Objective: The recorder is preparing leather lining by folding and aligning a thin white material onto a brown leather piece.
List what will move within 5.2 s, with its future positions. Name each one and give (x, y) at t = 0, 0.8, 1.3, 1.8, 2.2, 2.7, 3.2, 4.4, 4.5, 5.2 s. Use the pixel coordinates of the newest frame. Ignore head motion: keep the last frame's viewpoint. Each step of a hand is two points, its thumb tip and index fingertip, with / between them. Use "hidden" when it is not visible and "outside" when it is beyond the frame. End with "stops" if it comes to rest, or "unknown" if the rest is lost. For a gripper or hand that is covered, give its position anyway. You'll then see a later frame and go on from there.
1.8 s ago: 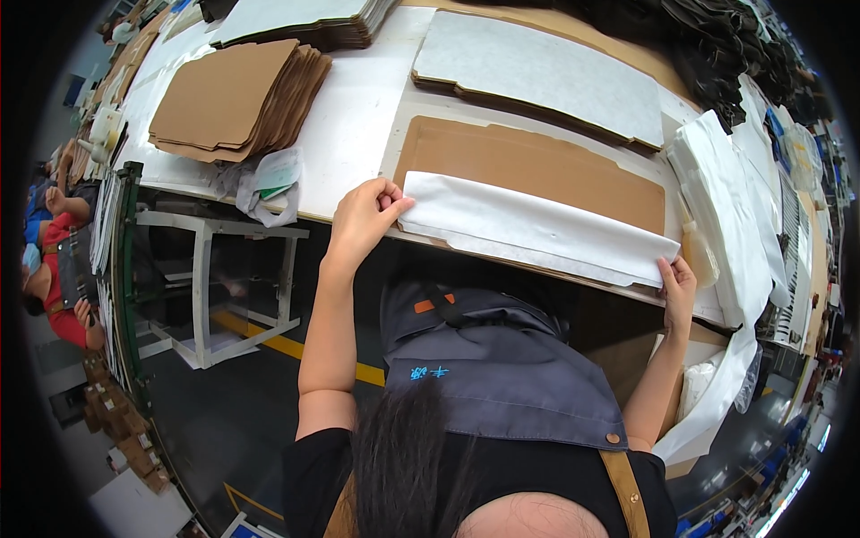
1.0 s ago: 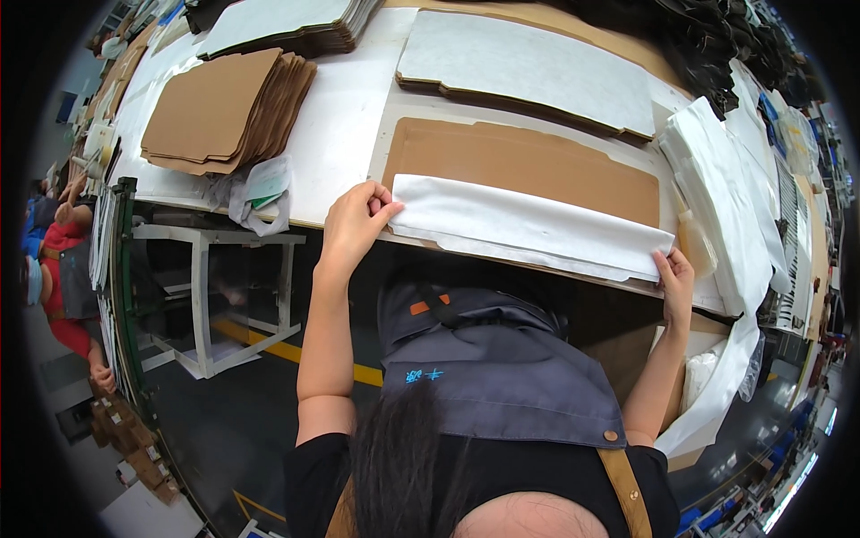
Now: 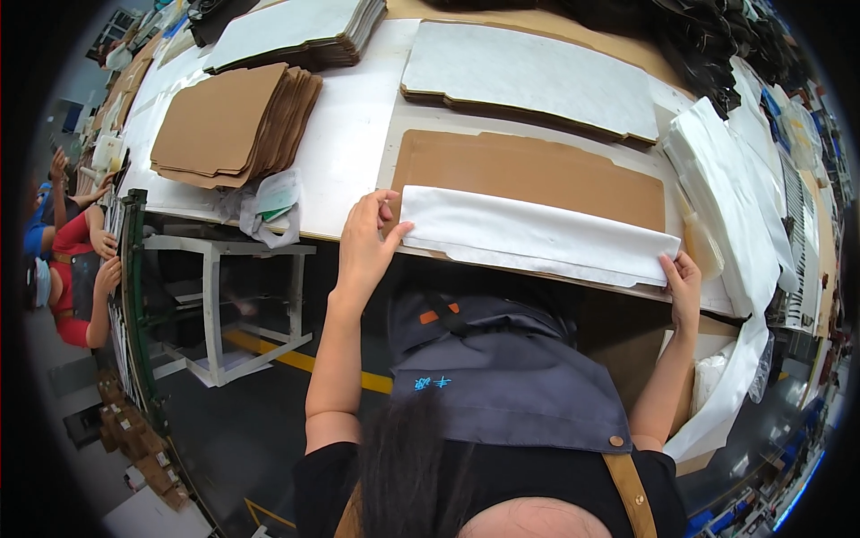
left hand: (407, 225)/(393, 199) (415, 237)/(415, 209) (411, 237)/(415, 210) (453, 272)/(460, 226) (461, 302)/(471, 240) (506, 310)/(515, 247) (520, 314)/(541, 258) (575, 324)/(601, 270) (580, 324)/(607, 272) (614, 315)/(641, 273)

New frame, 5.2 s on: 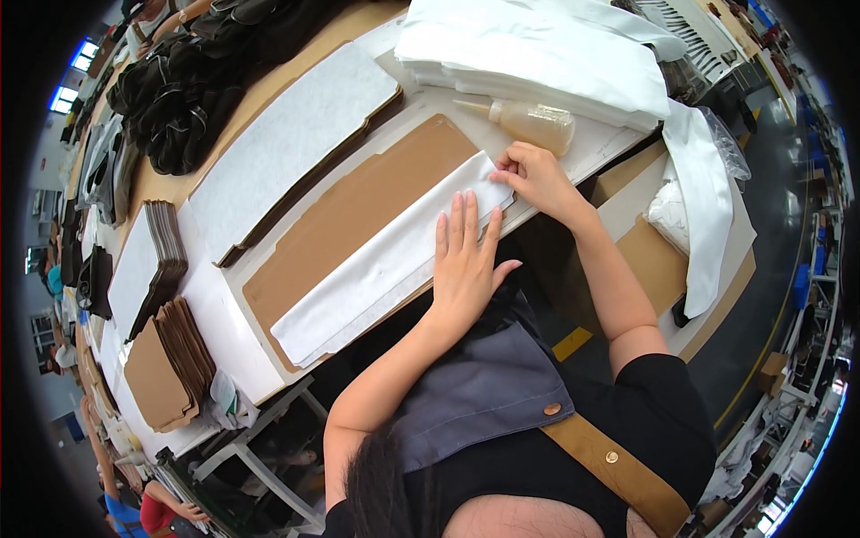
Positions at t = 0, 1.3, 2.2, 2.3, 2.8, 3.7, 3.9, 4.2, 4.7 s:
thin white lining sheet: (396, 258) (389, 262) (381, 270) (381, 270) (377, 274) (372, 257) stops
left hand: (514, 261)/(498, 207) (436, 323)/(397, 279) (303, 362)/(265, 356) (291, 365)/(258, 358) (326, 347)/(301, 327) (281, 262)/(275, 267) stops
right hand: (496, 175)/(506, 169) (463, 257)/(444, 226) (484, 228)/(479, 189) (477, 225)/(467, 192) (451, 217)/(442, 216) (393, 165)/(400, 160) stops

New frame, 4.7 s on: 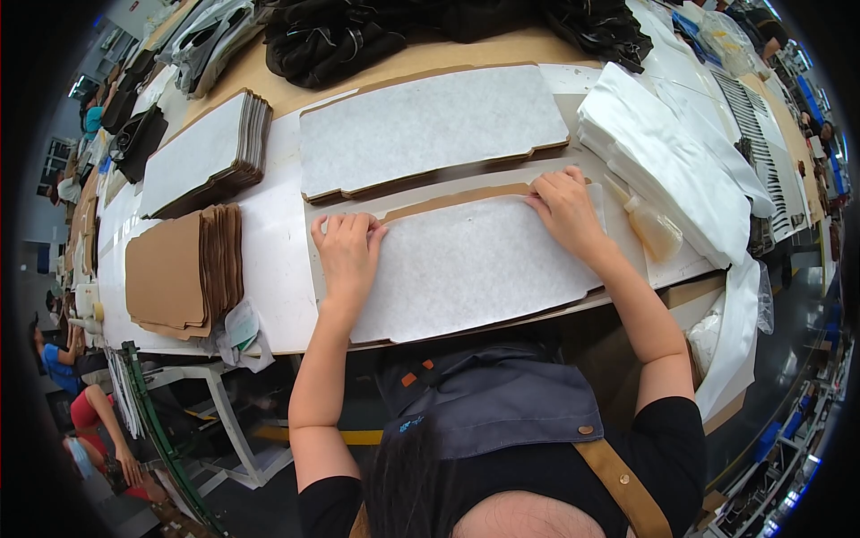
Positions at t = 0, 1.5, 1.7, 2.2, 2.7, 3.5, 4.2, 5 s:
thin white lining sheet: (470, 266) (479, 276) (476, 287) (473, 285) (465, 283) (472, 273) (468, 260) (475, 284)
left hand: (382, 229)/(374, 228) (348, 280)/(352, 268) (351, 316)/(357, 306) (381, 293)/(367, 245) (376, 292)/(361, 247) (333, 283)/(329, 282) (342, 243)/(335, 244) (339, 277)/(335, 275)
right hand: (531, 198)/(539, 195) (592, 232)/(594, 228) (600, 268)/(601, 263) (597, 255)/(597, 249) (600, 251)/(599, 244) (583, 232)/(584, 227) (557, 195)/(567, 196) (580, 220)/(587, 217)

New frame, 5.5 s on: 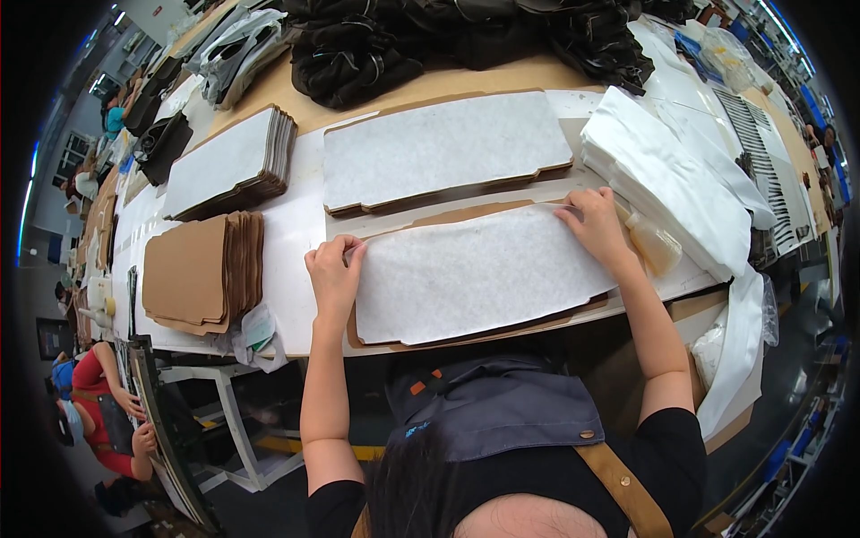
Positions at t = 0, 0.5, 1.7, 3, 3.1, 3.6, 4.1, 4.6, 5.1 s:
thin white lining sheet: (477, 273) (476, 292) (478, 308) stops
left hand: (363, 247)/(358, 247) (351, 293)/(344, 291) (359, 327)/(351, 324) (360, 362)/(334, 298) (359, 358)/(334, 293) (358, 355)/(332, 293) (360, 344)/(328, 292) (364, 317)/(327, 276) (359, 327)/(321, 285)
right hand: (560, 212)/(571, 212) (589, 255)/(593, 250) (602, 276)/(604, 265) (615, 323)/(622, 261) (615, 316)/(620, 260) (612, 306)/(617, 245) (616, 296)/(619, 243) (575, 224)/(563, 171) (609, 282)/(619, 231)

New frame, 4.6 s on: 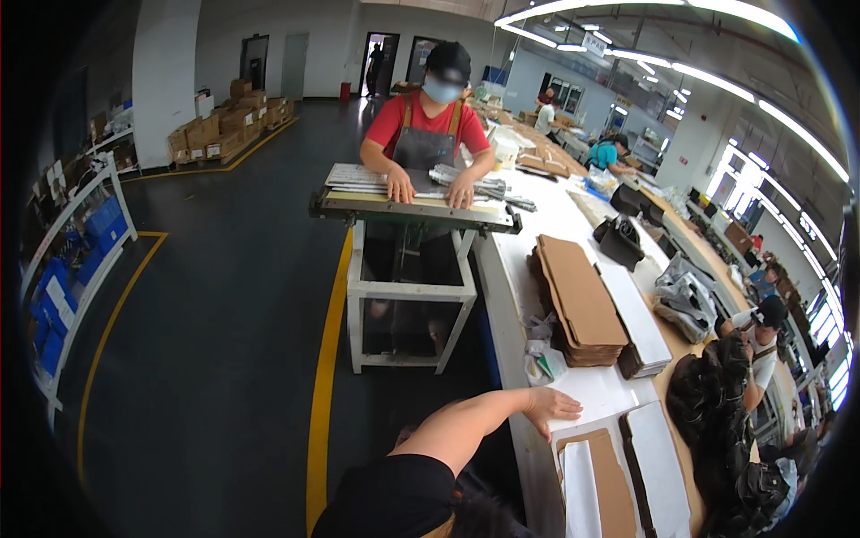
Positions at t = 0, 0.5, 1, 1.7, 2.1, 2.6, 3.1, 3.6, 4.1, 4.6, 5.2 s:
left hand: (544, 442)/(578, 414) (541, 439)/(576, 411) (532, 441)/(567, 413) (532, 439)/(561, 411) (541, 421)/(548, 395) (472, 450)/(475, 427) (479, 471)/(475, 452) (468, 479)/(461, 469) (475, 478)/(473, 482) (452, 472)/(453, 478) (472, 468)/(474, 475)

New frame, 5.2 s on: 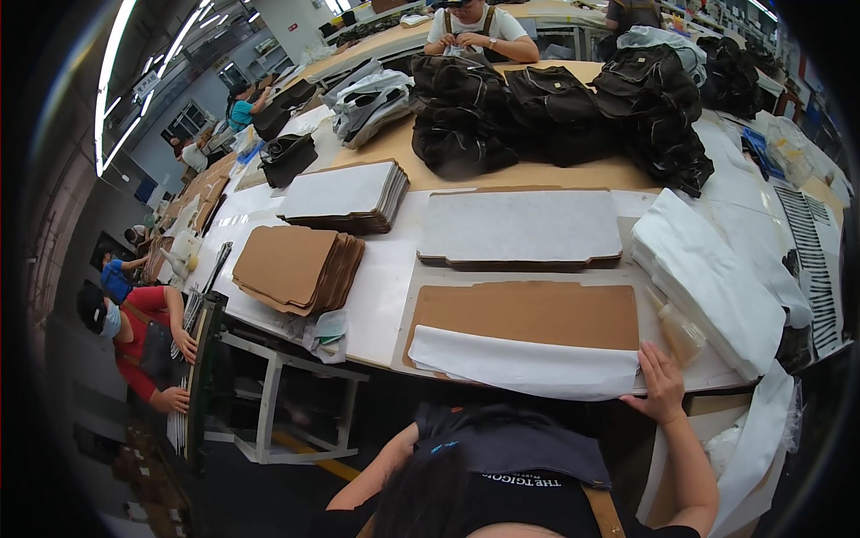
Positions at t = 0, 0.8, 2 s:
left hand: (434, 422)/(444, 420) (478, 425)/(486, 412) (456, 422)/(460, 413)

